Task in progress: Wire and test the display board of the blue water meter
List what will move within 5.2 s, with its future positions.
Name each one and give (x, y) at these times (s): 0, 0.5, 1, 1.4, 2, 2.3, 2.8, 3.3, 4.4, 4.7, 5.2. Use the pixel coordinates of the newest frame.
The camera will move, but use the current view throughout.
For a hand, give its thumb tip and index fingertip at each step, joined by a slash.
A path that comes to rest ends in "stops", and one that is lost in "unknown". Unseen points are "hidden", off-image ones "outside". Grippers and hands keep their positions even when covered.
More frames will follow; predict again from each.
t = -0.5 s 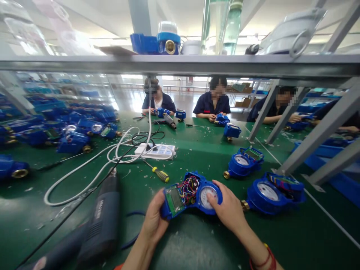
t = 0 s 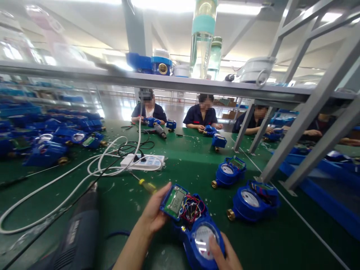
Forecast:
blue water meter: (198, 231) (196, 233) (196, 226) (200, 220) (198, 218) (195, 225) (195, 226) stops
green LCD display board in blue holder: (175, 202) (187, 203) (192, 204) (199, 196) (200, 194) (198, 196) stops
left hand: (174, 185)/(178, 189) (188, 183)/(187, 187) (196, 183)/(193, 185) (199, 208)/(196, 183) (194, 212)/(195, 180) (190, 205)/(192, 180) (189, 204)/(192, 180) (188, 204)/(193, 180) (186, 205)/(189, 181) stops
right hand: (210, 233)/(208, 232) (223, 210)/(217, 208) (204, 204)/(202, 201) (211, 193)/(208, 197) (213, 190)/(204, 191) (213, 189)/(203, 196) (215, 187)/(205, 190) (213, 192)/(206, 192) (211, 194)/(205, 192) stops

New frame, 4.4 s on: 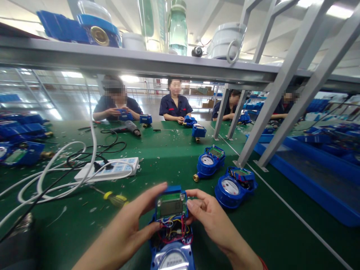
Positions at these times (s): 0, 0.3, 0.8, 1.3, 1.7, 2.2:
blue water meter: (172, 242) (172, 243) (172, 244) (172, 244) (173, 248) (170, 263)
green LCD display board in blue holder: (171, 206) (171, 207) (171, 208) (171, 207) (173, 210) (157, 229)
left hand: (157, 220)/(161, 188) (157, 223)/(161, 189) (158, 223)/(162, 189) (157, 225)/(161, 191) (157, 226)/(163, 193) (152, 250)/(143, 219)
right hand: (187, 200)/(182, 196) (186, 201)/(182, 198) (186, 200)/(182, 198) (183, 208)/(179, 195) (187, 206)/(182, 199) (177, 220)/(173, 208)

